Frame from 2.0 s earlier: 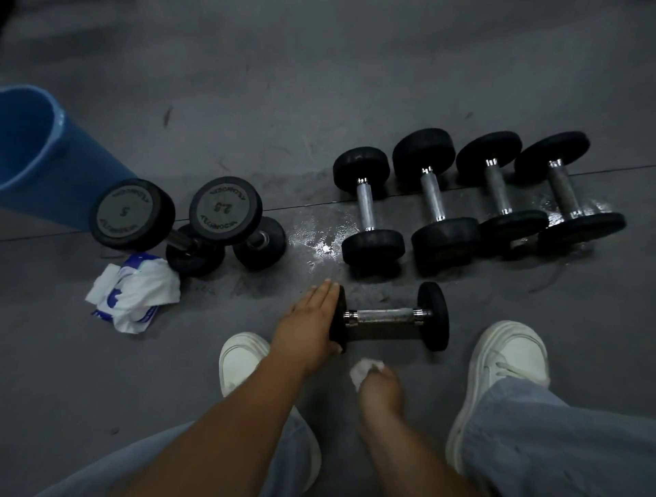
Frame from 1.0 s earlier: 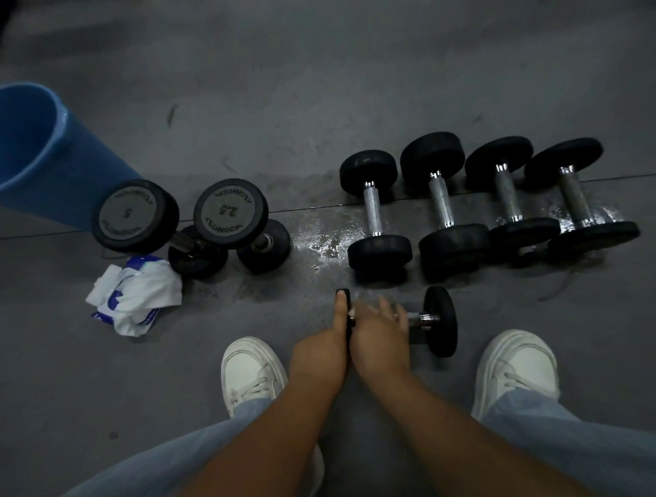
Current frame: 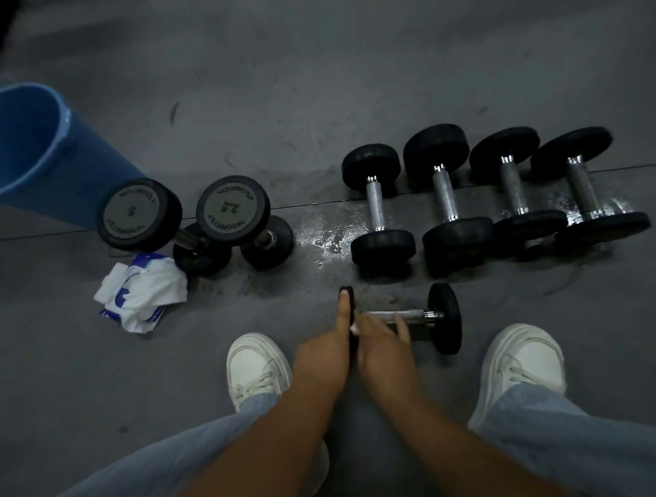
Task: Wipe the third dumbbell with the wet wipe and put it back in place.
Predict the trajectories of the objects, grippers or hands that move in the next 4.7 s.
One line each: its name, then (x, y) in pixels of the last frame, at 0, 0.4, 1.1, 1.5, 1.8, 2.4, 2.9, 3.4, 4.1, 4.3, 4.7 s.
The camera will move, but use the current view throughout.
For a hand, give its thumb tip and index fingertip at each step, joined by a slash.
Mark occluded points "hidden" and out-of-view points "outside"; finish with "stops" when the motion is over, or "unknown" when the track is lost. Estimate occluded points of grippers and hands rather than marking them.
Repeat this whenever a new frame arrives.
crumpled white wet wipe: (356, 328) (371, 335) (359, 334) (356, 341) (361, 329) (369, 306) (360, 314) (361, 323) hidden hidden hidden
left hand: (349, 340)/(341, 285) (353, 343)/(342, 285) (354, 336)/(341, 281) (352, 337)/(342, 282) (347, 338)/(342, 281) (345, 339)/(341, 281) (350, 334)/(341, 279) (354, 335)/(342, 276) (355, 338)/(341, 277) (353, 340)/(343, 275) (356, 333)/(359, 303)
right hand: (361, 333)/(351, 314) (362, 341)/(359, 330) (368, 354)/(356, 329) (367, 354)/(355, 329) (368, 318)/(359, 306) (378, 296)/(378, 302) (364, 342)/(353, 328) (372, 334)/(367, 331) (366, 346)/(360, 340) (429, 313)/(418, 302) (433, 324)/(434, 324)

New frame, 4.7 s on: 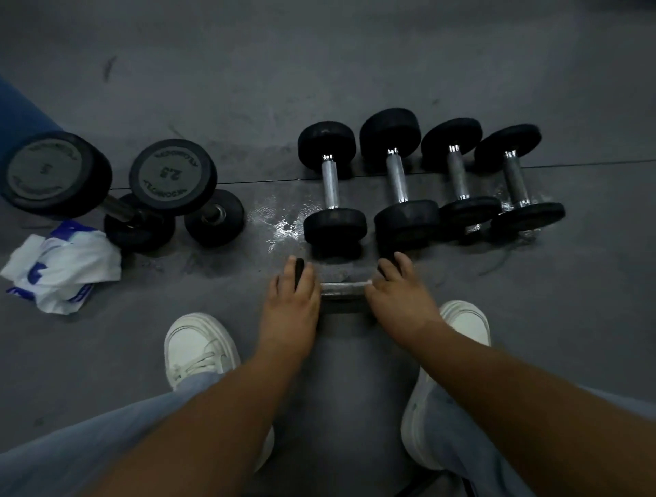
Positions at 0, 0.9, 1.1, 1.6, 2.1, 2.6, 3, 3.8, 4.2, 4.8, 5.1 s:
crumpled white wet wipe: hidden (372, 303) (367, 299) (358, 312) (365, 303) (372, 280) (373, 271) (367, 310) (363, 301) (373, 296) (372, 282)
left hand: (305, 310)/(310, 281) (293, 329)/(311, 279) (293, 327)/(316, 276) (299, 322)/(323, 272) (302, 330)/(321, 278) (300, 327)/(320, 278) (299, 329)/(322, 278) (301, 327)/(319, 278) (302, 329)/(320, 277) stops
right hand: (379, 299)/(381, 301) (370, 303)/(374, 301) (372, 287)/(364, 291) (361, 304)/(347, 306) (354, 325)/(372, 299) (357, 333)/(372, 282) (363, 320)/(377, 271) (365, 310)/(367, 298) (358, 300)/(358, 292) (367, 290)/(371, 290) (368, 271)/(366, 282)

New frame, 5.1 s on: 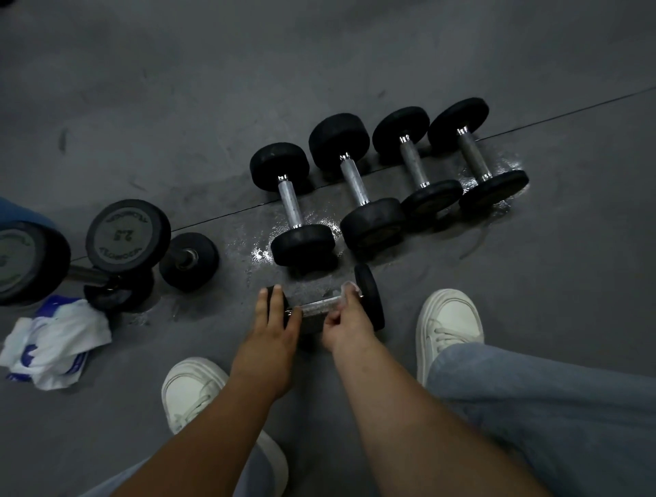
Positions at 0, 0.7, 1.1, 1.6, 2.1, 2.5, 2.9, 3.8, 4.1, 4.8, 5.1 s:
small black dumbbell with chrome handle: (323, 306) (324, 306) (333, 322) (328, 310) (332, 323) (328, 312) (330, 318) (324, 317) (319, 309) (323, 319) (322, 315)
crumpled white wet wipe: (347, 293) (348, 306) (360, 308) (352, 316) (359, 310) (357, 314) (354, 311) (352, 304) (344, 293) (346, 301) (345, 300)
left hand: (288, 359)/(298, 300) (290, 349)/(283, 289) (298, 345)/(290, 300) (297, 339)/(276, 291) (296, 343)/(285, 305) (298, 349)/(269, 295) (296, 345)/(279, 294) (297, 342)/(273, 314) (297, 347)/(268, 306) (295, 354)/(280, 313) (292, 348)/(278, 315)
right hand: (342, 282)/(341, 294) (346, 294)/(343, 298) (358, 299)/(351, 308) (351, 303)/(352, 305) (357, 301)/(354, 306) (355, 304)/(353, 307) (352, 302)/(350, 308) (352, 293)/(348, 298) (343, 282)/(339, 288) (344, 290)/(340, 300) (343, 288)/(340, 298)

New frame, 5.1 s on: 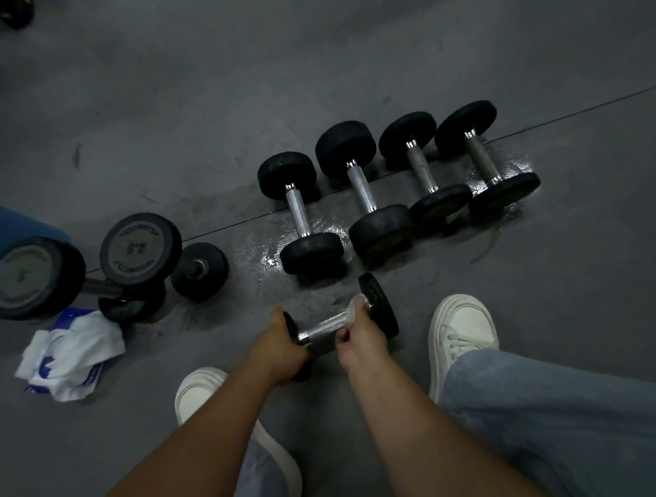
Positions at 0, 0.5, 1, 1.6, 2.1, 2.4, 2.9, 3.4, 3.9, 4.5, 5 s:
small black dumbbell with chrome handle: (333, 324) (330, 327) (330, 328) (326, 323) (326, 324) (325, 322) (326, 324) (324, 317) (320, 323) (315, 316) (313, 313)
crumpled white wet wipe: (356, 307) (358, 327) (351, 337) (347, 327) (356, 291) (354, 289) (322, 307) (314, 304) (316, 302) (318, 314) (315, 306)
left hand: (304, 357)/(288, 325) (304, 363)/(282, 328) (307, 364)/(279, 325) (306, 355)/(277, 320) (304, 353)/(271, 314) (303, 350)/(273, 317) (309, 357)/(271, 328) (294, 347)/(273, 324) (297, 341)/(270, 329) (286, 351)/(249, 318) (286, 344)/(263, 319)
right hand: (353, 296)/(350, 306) (357, 316)/(351, 318) (354, 328)/(350, 321) (345, 325)/(339, 318) (356, 318)/(348, 289) (355, 315)/(345, 296) (319, 327)/(305, 323) (309, 324)/(309, 325) (308, 329)/(304, 325) (305, 339)/(295, 320) (310, 332)/(296, 313)

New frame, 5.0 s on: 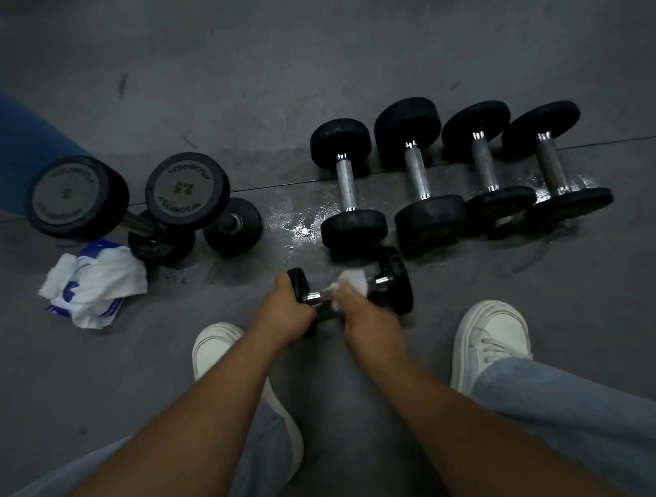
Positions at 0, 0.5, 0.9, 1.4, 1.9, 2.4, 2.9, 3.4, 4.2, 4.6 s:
small black dumbbell with chrome handle: (347, 290) (351, 305) (348, 301) (349, 300) (347, 303) (342, 299) (342, 300) (348, 299) (356, 299) (354, 298)
crumpled white wet wipe: (352, 283) (345, 295) (355, 293) (335, 292) (331, 297) (341, 293) (335, 290) (334, 306) (338, 298) (341, 294)
left hand: (317, 316)/(294, 286) (317, 328)/(290, 289) (312, 321)/(289, 285) (318, 316)/(287, 283) (322, 319)/(282, 291) (309, 311)/(288, 282) (307, 325)/(282, 273) (321, 304)/(300, 280) (316, 299)/(300, 285) (323, 315)/(292, 277)
right hand: (342, 308)/(330, 286) (322, 325)/(315, 308) (350, 297)/(348, 294) (330, 301)/(324, 286) (318, 318)/(317, 304) (338, 313)/(342, 291) (340, 309)/(330, 282) (348, 297)/(353, 300) (350, 301)/(340, 291) (347, 302)/(338, 281)

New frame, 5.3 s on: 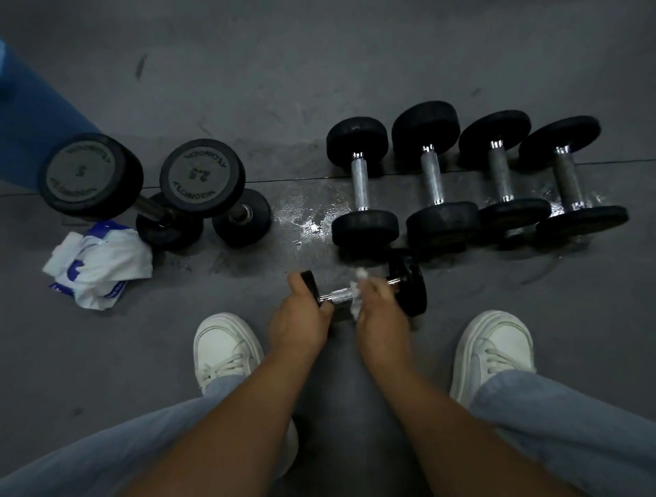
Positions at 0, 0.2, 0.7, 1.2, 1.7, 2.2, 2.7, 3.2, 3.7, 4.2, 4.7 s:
small black dumbbell with chrome handle: (360, 291) (358, 289) (358, 288) (364, 303) (359, 295) (359, 294) (351, 285) (350, 283) (352, 295) (344, 287) (349, 283)
crumpled white wet wipe: (358, 291) (354, 273) (346, 284) (359, 283) (370, 273) (375, 271) (364, 296) (359, 277) (366, 267) (352, 272) (338, 288)
left hand: (325, 300)/(300, 283) (325, 295)/(300, 279) (325, 311)/(301, 264) (330, 299)/(314, 290) (320, 291)/(301, 270) (327, 308)/(298, 278) (327, 310)/(289, 273) (320, 309)/(295, 270) (318, 328)/(289, 273) (312, 305)/(287, 255) (317, 299)/(290, 259)
right hand: (342, 295)/(340, 296) (359, 289)/(350, 273) (357, 292)/(349, 280) (358, 295)/(354, 279) (372, 298)/(365, 270) (372, 289)/(366, 267) (364, 294)/(361, 293) (364, 312)/(357, 265) (369, 300)/(358, 271) (353, 313)/(339, 274) (345, 290)/(349, 288)

